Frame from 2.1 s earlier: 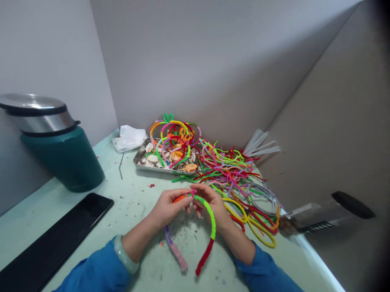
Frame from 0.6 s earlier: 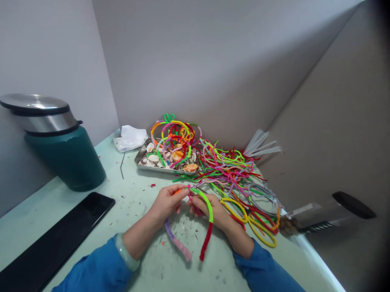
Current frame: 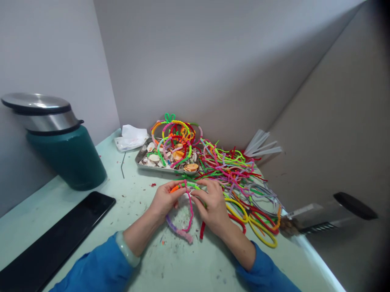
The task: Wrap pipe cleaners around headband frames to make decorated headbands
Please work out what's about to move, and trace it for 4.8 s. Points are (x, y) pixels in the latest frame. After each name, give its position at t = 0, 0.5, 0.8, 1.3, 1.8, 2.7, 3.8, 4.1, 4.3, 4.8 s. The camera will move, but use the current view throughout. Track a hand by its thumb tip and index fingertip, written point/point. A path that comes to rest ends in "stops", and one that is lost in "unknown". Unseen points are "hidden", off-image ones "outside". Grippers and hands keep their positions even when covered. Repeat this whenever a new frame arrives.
multicolored pipe-cleaner-wrapped headband: (185, 184) (184, 185) (187, 191) (187, 191) (188, 197) (190, 201) (189, 195) (188, 194) (187, 193) (186, 190)
pink pipe cleaner: (191, 207) (192, 211) (207, 190) (205, 192) (203, 188) (198, 201) (194, 204) (196, 204) (192, 200) (189, 199)
left hand: (188, 187)/(186, 182) (188, 188)/(187, 182) (192, 192)/(192, 189) (192, 193)/(192, 193) (195, 202)/(195, 197) (198, 207)/(198, 207) (195, 198)/(191, 201) (195, 196)/(190, 198) (194, 195)/(190, 196) (191, 191)/(191, 195)
right hand: (197, 196)/(191, 193) (193, 203)/(186, 203) (202, 190)/(197, 191) (199, 193)/(195, 197) (198, 190)/(199, 199) (199, 193)/(197, 196) (197, 193)/(195, 195) (199, 191)/(194, 195) (198, 192)/(192, 191) (194, 204)/(185, 205)

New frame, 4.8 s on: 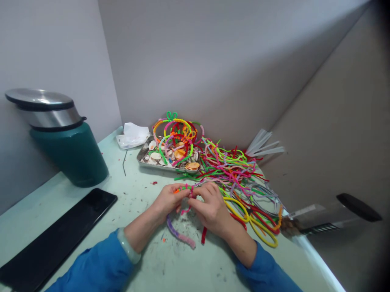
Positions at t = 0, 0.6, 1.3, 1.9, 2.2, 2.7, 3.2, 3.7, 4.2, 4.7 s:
pink pipe cleaner: (190, 197) (198, 192) (198, 193) (197, 194) (196, 192) (197, 195) (193, 189) stops
right hand: (196, 203)/(186, 203) (199, 192)/(198, 194) (205, 187)/(204, 194) (206, 191)/(199, 188) (202, 192)/(198, 194) (201, 191)/(197, 192) (202, 191)/(199, 184) (195, 196)/(195, 189) (196, 195)/(196, 196) (197, 197)/(199, 192)

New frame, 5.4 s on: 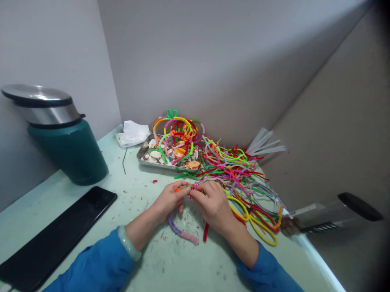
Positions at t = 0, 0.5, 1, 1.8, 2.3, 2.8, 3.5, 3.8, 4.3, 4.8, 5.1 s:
left hand: (193, 187)/(193, 188) (194, 187)/(193, 189) (194, 187)/(195, 189) (195, 191)/(198, 190) (194, 189)/(197, 189) (193, 186)/(194, 189) (195, 193)/(195, 189) (194, 193)/(195, 189) (193, 190)/(195, 190) (189, 182)/(187, 181) (190, 183)/(188, 182)
right hand: (196, 197)/(190, 194) (196, 197)/(194, 195) (196, 198)/(195, 196) (202, 187)/(202, 191) (201, 188)/(201, 188) (198, 193)/(195, 190) (199, 193)/(198, 199) (198, 194)/(197, 199) (198, 194)/(194, 196) (210, 183)/(206, 180) (203, 186)/(202, 183)

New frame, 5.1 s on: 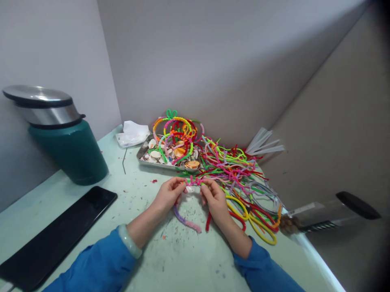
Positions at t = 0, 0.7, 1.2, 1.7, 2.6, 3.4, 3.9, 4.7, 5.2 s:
multicolored pipe-cleaner-wrapped headband: (190, 182) (188, 182) (189, 182) (189, 183) (188, 182) (189, 184) (190, 187) (191, 193) (192, 190)
pink pipe cleaner: (196, 182) (194, 183) (195, 183) (196, 183) (196, 186) (196, 191) (193, 193) (210, 202) (229, 170)
left hand: (190, 183)/(188, 181) (192, 185)/(190, 188) (193, 183)/(192, 187) (193, 184)/(192, 189) (192, 182)/(191, 189) (192, 182)/(191, 193) (191, 182)/(188, 197) (191, 181)/(188, 194) (193, 183)/(191, 194)
right hand: (203, 186)/(202, 183) (199, 189)/(197, 182) (199, 188)/(198, 184) (200, 188)/(199, 180) (204, 188)/(205, 190) (201, 188)/(195, 184) (200, 190)/(198, 192) (218, 197)/(222, 201) (230, 170)/(229, 169)

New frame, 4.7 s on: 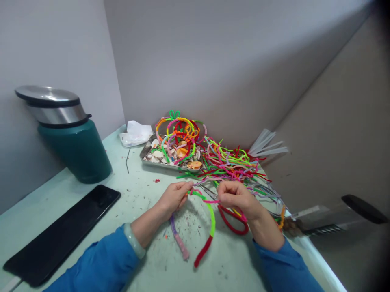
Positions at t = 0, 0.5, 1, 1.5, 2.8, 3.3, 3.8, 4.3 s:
multicolored pipe-cleaner-wrapped headband: (193, 193) (194, 190) (192, 172) (192, 168) (208, 156) stops
pink pipe cleaner: (212, 202) (231, 170) hidden hidden hidden hidden hidden hidden
left hand: (194, 182)/(190, 194) (195, 183)/(193, 194) (184, 173)/(187, 181) (180, 172)/(182, 179) (193, 184)/(193, 182) stops
right hand: (221, 197)/(225, 201) (232, 170)/(231, 169) (209, 182)/(206, 189) (204, 185)/(199, 183) (221, 179)/(215, 177) stops

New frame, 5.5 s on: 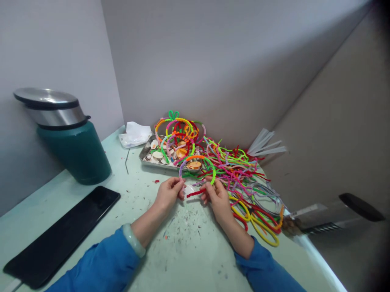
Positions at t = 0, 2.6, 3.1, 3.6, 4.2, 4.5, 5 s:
multicolored pipe-cleaner-wrapped headband: (197, 157) (167, 126) stops
right hand: (207, 183)/(206, 179) (174, 137)/(177, 141) (197, 154)/(195, 156) (204, 189)/(199, 191) (209, 187)/(203, 188) (213, 187)/(207, 188) (198, 185)/(192, 184)

